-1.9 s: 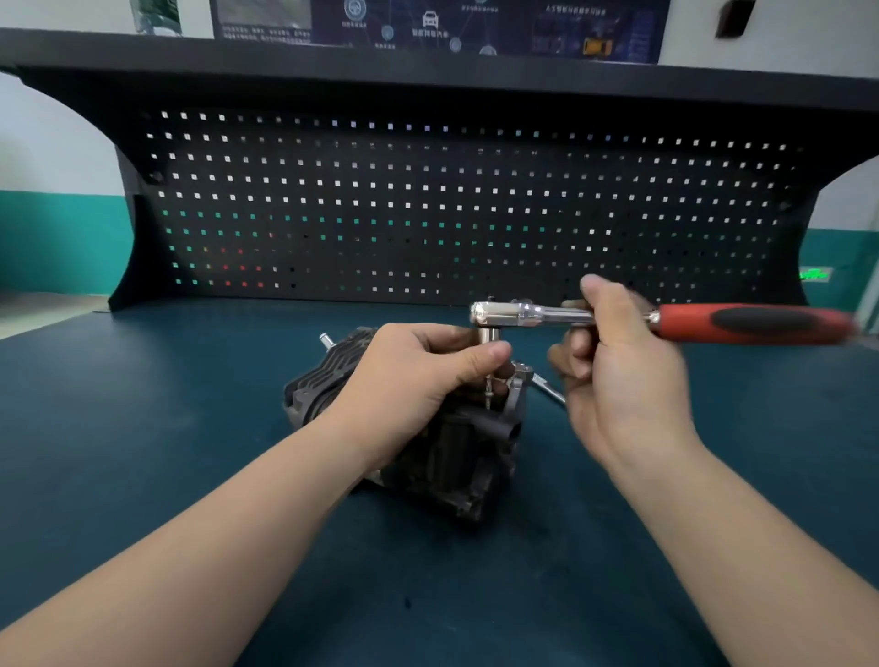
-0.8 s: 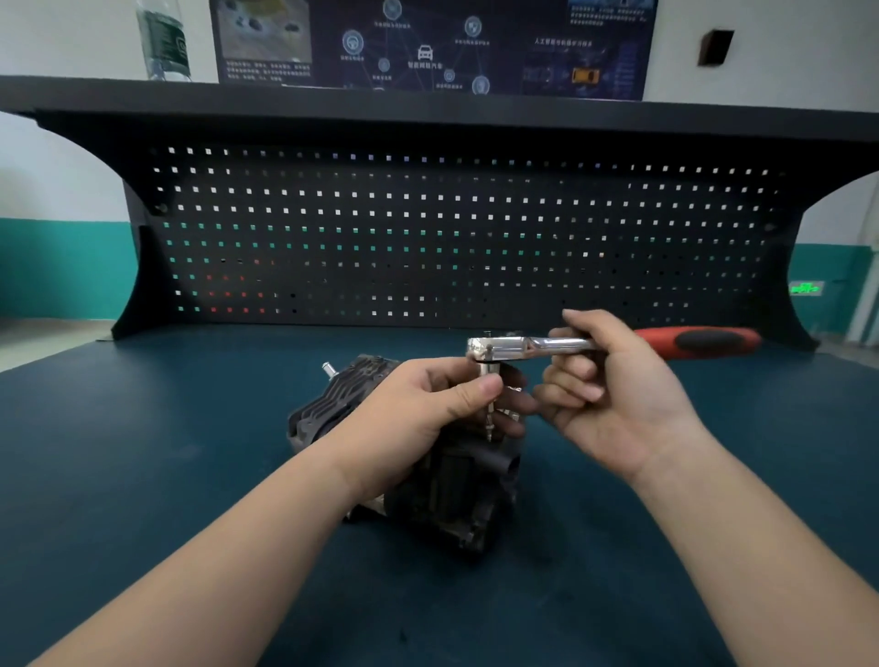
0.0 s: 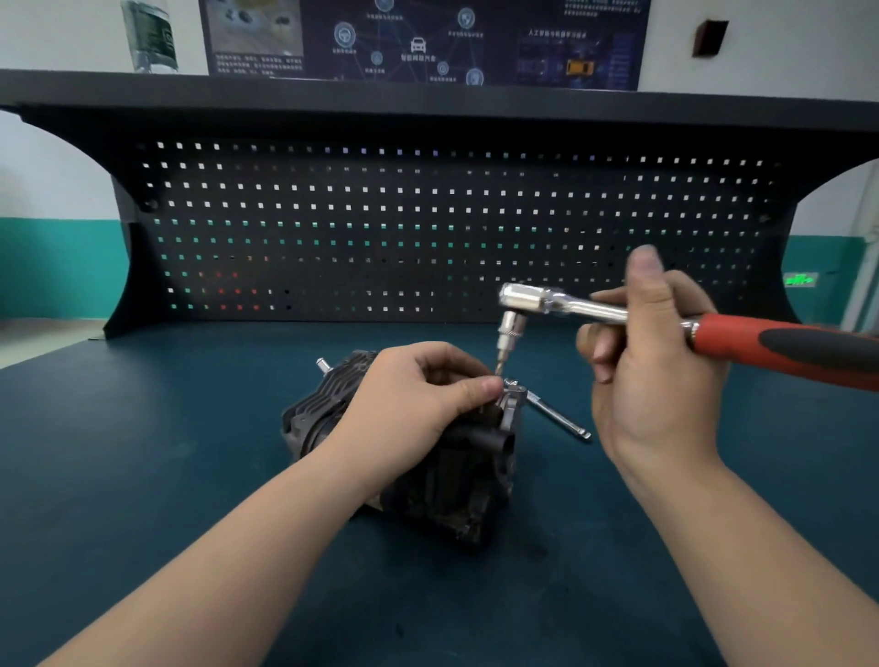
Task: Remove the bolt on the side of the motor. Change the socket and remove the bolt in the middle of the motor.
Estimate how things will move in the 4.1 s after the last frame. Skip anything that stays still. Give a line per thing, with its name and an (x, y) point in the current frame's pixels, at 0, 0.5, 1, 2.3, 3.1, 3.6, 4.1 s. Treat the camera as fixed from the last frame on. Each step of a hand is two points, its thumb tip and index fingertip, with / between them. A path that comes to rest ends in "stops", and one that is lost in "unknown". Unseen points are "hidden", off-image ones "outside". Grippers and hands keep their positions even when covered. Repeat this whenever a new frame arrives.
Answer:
ratchet wrench with red handle: (700, 334) (593, 383) (583, 433) (556, 464) stops
chrome bit socket: (508, 337) hidden hidden (540, 403) stops
black plastic valve with metal tip: (475, 439) (475, 439) (475, 439) (464, 430) (451, 404) (566, 312) (652, 373)
left hand: (499, 387)/(495, 388) (473, 359)/(470, 372) (484, 373)/(483, 382) (472, 460)/(474, 424) (472, 393)/(457, 368) (483, 393)/(468, 406) (499, 455)/(469, 449)
right hand: (649, 248)/(609, 310) (521, 372)/(540, 396) (550, 446)/(533, 431) (619, 397)/(638, 401) (459, 384)/(446, 383) (575, 293)/(572, 305) (665, 362)/(674, 376)

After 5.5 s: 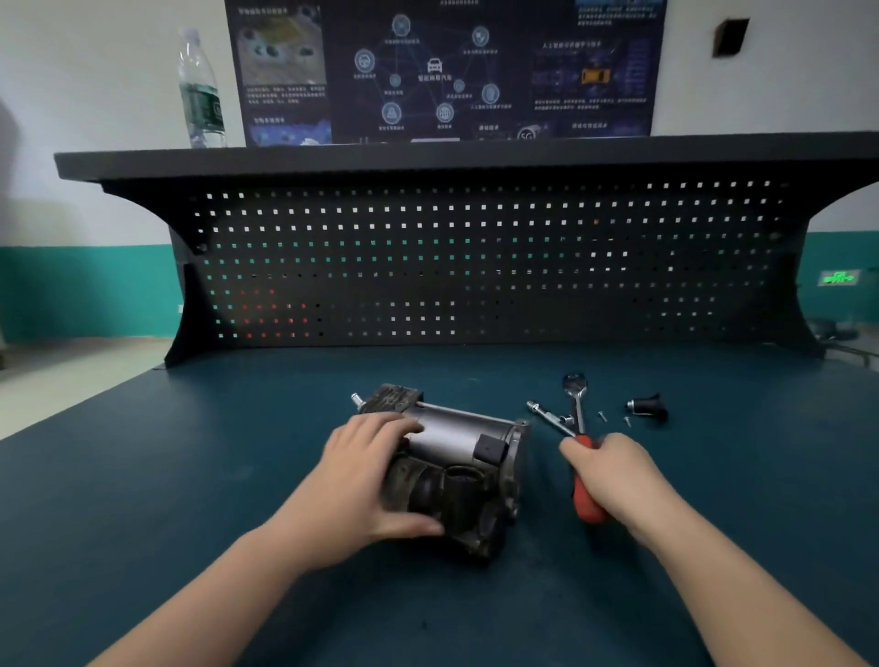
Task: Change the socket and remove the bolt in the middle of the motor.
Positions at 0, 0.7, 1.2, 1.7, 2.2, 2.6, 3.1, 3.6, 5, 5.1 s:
ratchet wrench with red handle: (584, 447) (564, 486) (609, 374) (710, 451) (706, 473) (771, 418) (709, 468) (703, 475) (766, 462) (766, 464)
chrome bit socket: (566, 389) (544, 434) (574, 275) (617, 351) (634, 365) (584, 391) (591, 443) (599, 499) stops
chrome extension bar: (554, 419) (554, 419) (554, 419) (554, 419) (554, 419) (554, 419) (554, 419) (564, 432) (579, 362) (580, 364)
left hand: (444, 532)/(426, 429) (452, 546)/(447, 455) (465, 426)/(472, 376) (617, 358)/(624, 339) (610, 366)/(610, 375) (572, 397)/(561, 400) (581, 464)/(570, 449) (582, 431)/(566, 441) (550, 369)/(576, 356) (552, 372)/(577, 356)
right hand: (566, 447)/(584, 474) (558, 488)/(584, 497) (592, 391)/(578, 387) (658, 330)/(630, 401) (639, 349)/(639, 403) (795, 325)/(775, 353) (700, 384)/(686, 407) (690, 395)/(679, 413) (689, 344)/(683, 395) (686, 344)/(681, 397)

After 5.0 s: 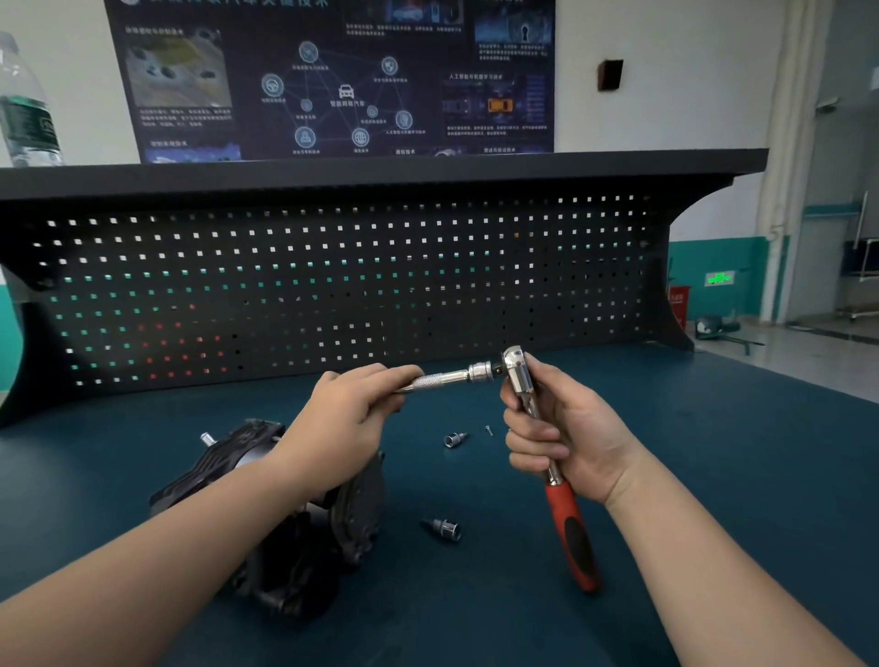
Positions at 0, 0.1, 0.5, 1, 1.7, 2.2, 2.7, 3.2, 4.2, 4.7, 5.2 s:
ratchet wrench with red handle: (555, 477) (556, 479) (548, 480) (581, 447) (663, 491) (715, 490) (705, 485) (716, 457) (582, 461) (590, 532) (551, 498)
chrome bit socket: (442, 529) (442, 529) (442, 529) (442, 529) (436, 493) (433, 471) (447, 494) (466, 504) hidden hidden hidden
chrome extension bar: (429, 381) (429, 383) (440, 373) (451, 382) (505, 430) (525, 423) (528, 424) (539, 430) (464, 438) (463, 430) (468, 432)
left hand: (397, 392)/(423, 375) (399, 395)/(425, 375) (423, 368)/(436, 360) (429, 388)/(444, 407) (375, 537)/(395, 535) (442, 485)/(426, 480) (452, 507)/(445, 500) (470, 510)/(458, 537) (458, 468)/(441, 507) (423, 456)/(406, 471) (305, 582)/(295, 515)
right hand: (519, 353)/(514, 407) (516, 354)/(512, 410) (521, 346)/(515, 402) (519, 366)/(484, 366) (546, 347)/(539, 402) (546, 349)/(555, 399) (541, 347)/(553, 399) (549, 338)/(572, 389) (453, 359)/(448, 414) (486, 419)/(504, 426) (471, 453)/(494, 456)

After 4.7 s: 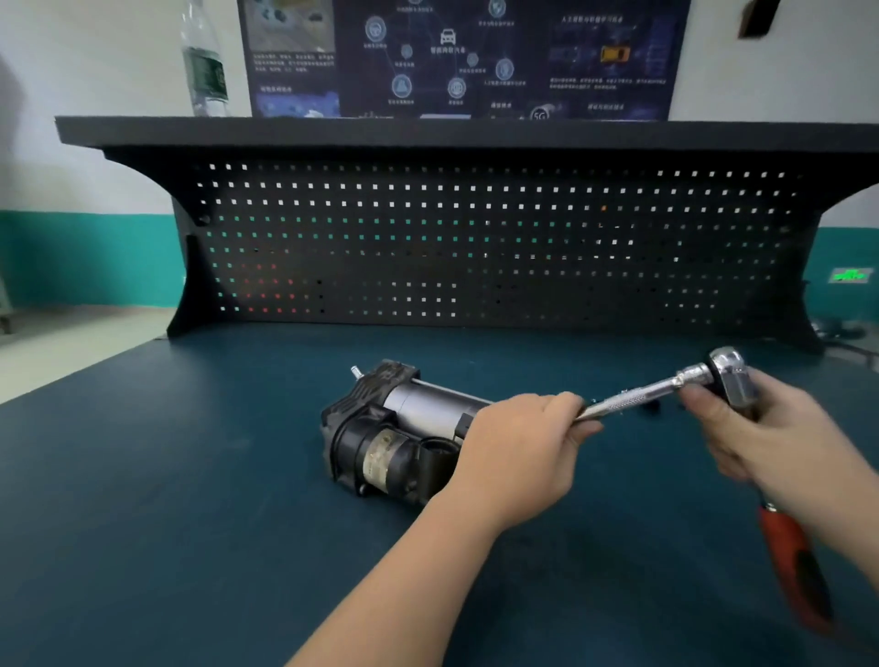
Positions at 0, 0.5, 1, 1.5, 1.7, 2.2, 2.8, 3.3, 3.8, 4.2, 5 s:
ratchet wrench with red handle: (772, 506) (691, 474) (691, 513) (691, 513) (691, 513) (691, 513) (691, 513) (686, 513) (699, 523) (550, 637) (538, 650)
black and silver compressor motor: (408, 436) (417, 437) (424, 439) (422, 443) (416, 458) (401, 442) (405, 424) (400, 430) (393, 426) stops
chrome bit socket: hidden hidden hidden (586, 413) (586, 413) (586, 413) (586, 413) (586, 414) (461, 285) (402, 377) (400, 378)
chrome extension bar: (632, 399) (606, 401) (582, 443) (582, 443) (582, 443) (582, 443) (582, 443) (582, 440) (619, 311) (513, 426) (506, 433)
left hand: (588, 415)/(562, 426) (472, 499)/(454, 446) (397, 485)/(377, 383) (385, 503)/(390, 425) (370, 532)/(381, 452) (413, 448)/(396, 412) (372, 283)/(409, 322) (376, 343)/(404, 350) (327, 346)/(335, 325) (352, 389)/(334, 335) (329, 405)/(355, 339)
right hand: (682, 393)/(674, 402) (608, 420)/(632, 427) (535, 440)/(553, 414) (457, 444)/(486, 405) (459, 461)/(484, 420) (526, 383)/(486, 394) (460, 409)/(485, 363) (567, 477)/(596, 475) (822, 314)/(707, 379) (659, 451)/(577, 499) (643, 461)/(573, 512)

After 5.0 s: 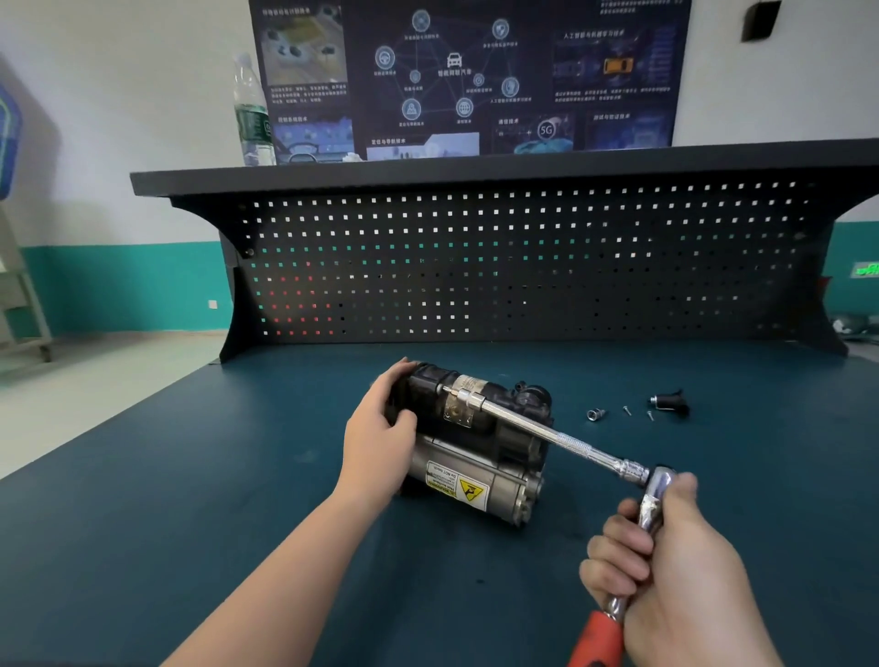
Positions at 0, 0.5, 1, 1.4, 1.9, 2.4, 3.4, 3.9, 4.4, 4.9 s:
ratchet wrench with red handle: (610, 616) (628, 621) (672, 565) (671, 558) (647, 586) (667, 577) (689, 566) (676, 571) (654, 593) (722, 557)
chrome extension bar: (563, 440) (559, 446) (561, 404) (559, 399) (559, 434) (561, 405) (562, 435) (562, 409) (559, 438) (566, 445)
left hand: (401, 421)/(423, 363) (447, 405)/(462, 358) (620, 422)/(595, 423) (616, 416)/(591, 425) (603, 433)/(603, 434) (612, 405)/(591, 421) (586, 476)/(575, 470) (603, 410)/(593, 408) (596, 451)/(585, 439) (577, 452)/(569, 451)
right hand: (685, 460)/(629, 504) (672, 460)/(630, 512) (684, 393)/(645, 463) (684, 408)/(636, 443) (590, 597)/(580, 610) (626, 571)/(595, 542) (614, 555)/(553, 545) (642, 535)/(626, 546) (562, 643)/(570, 610) (876, 589)/(663, 527)

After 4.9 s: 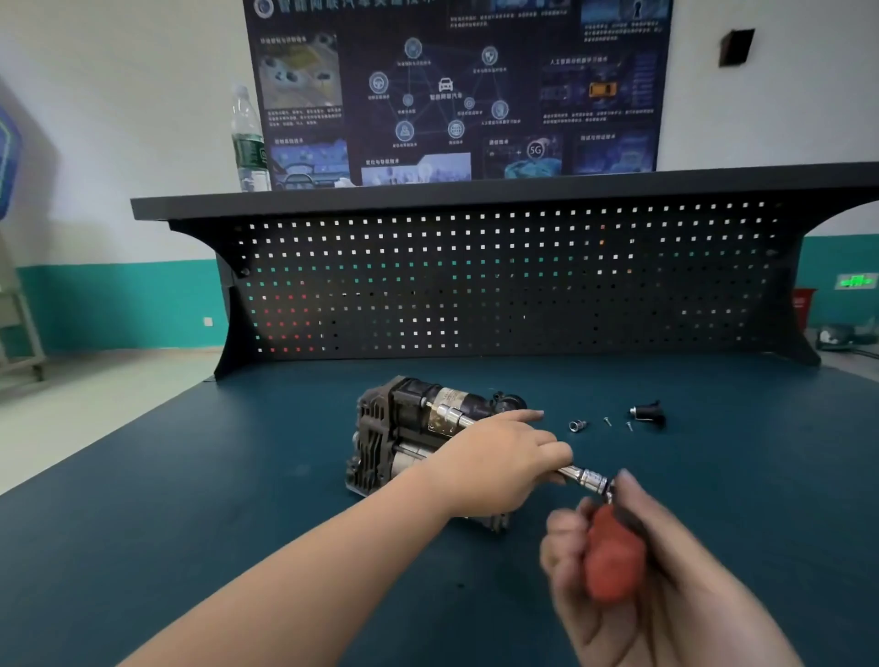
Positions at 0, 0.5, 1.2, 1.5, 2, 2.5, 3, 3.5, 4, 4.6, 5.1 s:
ratchet wrench with red handle: (614, 529) (575, 586) (610, 513) (588, 582) (598, 522) (637, 464) (619, 508) (594, 546) (595, 578) (598, 535) (598, 558)
chrome extension bar: (529, 451) (530, 448) (525, 455) (531, 437) (533, 415) (519, 451) (526, 450) (535, 439) (533, 432) (531, 447) (529, 446)
left hand: (548, 459)/(542, 459) (553, 457)/(549, 457) (533, 469)/(544, 470) (580, 452)/(567, 440) (579, 428)/(566, 420) (541, 478)/(551, 466) (527, 479)/(547, 477) (542, 461)/(570, 448) (551, 437)/(568, 438) (538, 479)/(560, 462) (535, 466)/(563, 455)
right hand: (697, 539)/(587, 513) (527, 535)/(518, 592) (569, 443)/(566, 465) (529, 616)/(534, 607) (527, 532)/(529, 536) (631, 430)/(576, 405) (602, 486)/(585, 438) (539, 529)/(548, 491) (544, 581)/(551, 567) (555, 498)/(557, 475) (520, 518)/(549, 524)

